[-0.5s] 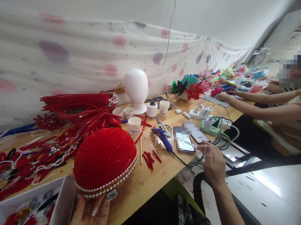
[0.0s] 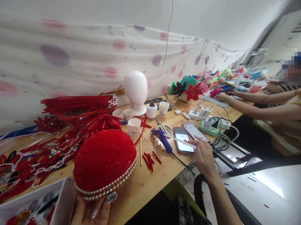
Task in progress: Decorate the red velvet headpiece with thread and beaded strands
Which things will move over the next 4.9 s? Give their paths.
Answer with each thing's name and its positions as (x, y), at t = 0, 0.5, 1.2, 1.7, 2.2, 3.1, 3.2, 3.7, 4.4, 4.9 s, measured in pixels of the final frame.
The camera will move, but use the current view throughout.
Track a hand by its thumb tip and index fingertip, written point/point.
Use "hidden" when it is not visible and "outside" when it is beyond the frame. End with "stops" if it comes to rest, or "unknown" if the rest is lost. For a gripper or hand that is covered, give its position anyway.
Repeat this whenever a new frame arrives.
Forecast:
right hand: (194, 144)/(186, 142) (198, 146)/(197, 145) (188, 150)/(202, 138) (179, 150)/(197, 137) (184, 152)/(201, 138) (196, 156)/(201, 148) (201, 156)/(202, 151) (211, 158)/(201, 162) (191, 142)/(186, 140) (208, 152)/(198, 154)

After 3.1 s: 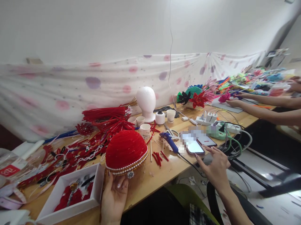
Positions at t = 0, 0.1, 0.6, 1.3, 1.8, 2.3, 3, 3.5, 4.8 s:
right hand: (198, 154)/(204, 148) (203, 154)/(205, 151) (211, 155)/(205, 161) (195, 143)/(191, 143) (209, 151)/(202, 155) (197, 152)/(209, 139) (190, 148)/(201, 136) (182, 138)/(191, 128) (245, 163)/(221, 168)

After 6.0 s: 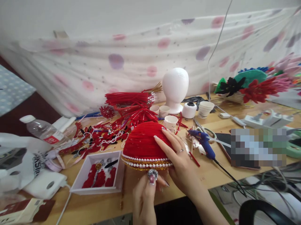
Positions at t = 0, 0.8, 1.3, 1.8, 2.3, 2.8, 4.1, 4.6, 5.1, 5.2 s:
red velvet headpiece with pearl trim: (148, 147) (145, 150) (144, 149) (145, 148) (150, 148) (159, 157) (150, 136) (149, 129) (149, 134) (154, 144)
white box of red decorations: (99, 173) (99, 173) (99, 173) (99, 173) (99, 173) (98, 172) (85, 165) stops
left hand: (151, 174)/(163, 190) (148, 174)/(158, 190) (136, 173)/(147, 189) (139, 177)/(144, 179) (134, 180)/(135, 190) (111, 182)/(109, 184) (139, 149)/(140, 157) (141, 137)/(141, 143) (125, 135)/(121, 118) (124, 133)/(122, 119)
right hand: (168, 152)/(154, 138) (163, 154)/(150, 142) (167, 157)/(149, 142) (169, 158)/(149, 140) (168, 153)/(172, 130) (176, 141)/(167, 131) (172, 147)/(165, 123) (171, 141)/(164, 118) unknown

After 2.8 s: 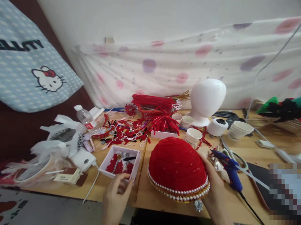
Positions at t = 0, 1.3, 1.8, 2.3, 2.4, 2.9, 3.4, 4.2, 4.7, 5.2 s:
red velvet headpiece with pearl trim: (178, 170) (173, 148) (173, 141) (176, 149) (177, 158) (190, 215) (182, 199) (173, 152) (172, 147) (173, 145)
white box of red decorations: (120, 164) (115, 156) stops
left hand: (132, 177)/(130, 178) (164, 160)/(162, 166) (167, 149)/(164, 153) (152, 142)/(152, 127) (151, 141)/(151, 127) (164, 155)/(170, 153) (161, 149)/(166, 147) (163, 155)/(169, 152) (163, 153)/(166, 155) (157, 153)/(160, 156)
right hand: (200, 161)/(191, 147) (193, 165)/(191, 140) (193, 158)/(190, 134) unknown

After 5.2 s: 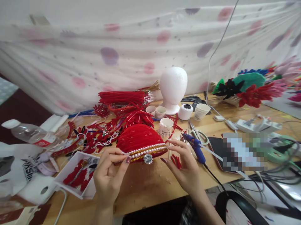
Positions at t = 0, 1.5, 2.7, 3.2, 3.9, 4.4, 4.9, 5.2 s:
red velvet headpiece with pearl trim: (141, 144) (140, 145) (159, 150) (159, 162) (157, 147) (151, 166) (149, 174) (151, 174)
red pipe cleaner: hidden hidden hidden hidden hidden (140, 145) (146, 151) (149, 152)
left hand: (126, 157)/(127, 160) (125, 163)/(127, 161) (116, 179)/(119, 179) (107, 168)/(113, 166) (114, 114)/(113, 114) (105, 150)/(111, 147) (117, 159)/(125, 150) (128, 155)/(134, 153)
right hand: (165, 156)/(166, 147) (167, 156)/(164, 152) (172, 156)/(175, 138) (174, 158)/(174, 143) (175, 153)/(176, 138) (167, 149)/(161, 143) (167, 156)/(159, 147) (164, 156)/(160, 142)

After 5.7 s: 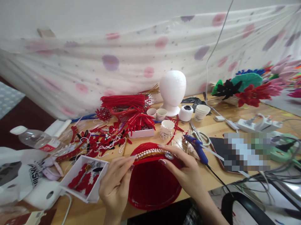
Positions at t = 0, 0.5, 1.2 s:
red pipe cleaner: (150, 159) (149, 163) (152, 167)
left hand: (129, 166)/(136, 161) (128, 173)/(134, 169) (140, 169)/(140, 172)
right hand: (163, 157)/(160, 148) (166, 159)/(162, 153) (165, 164)/(162, 161)

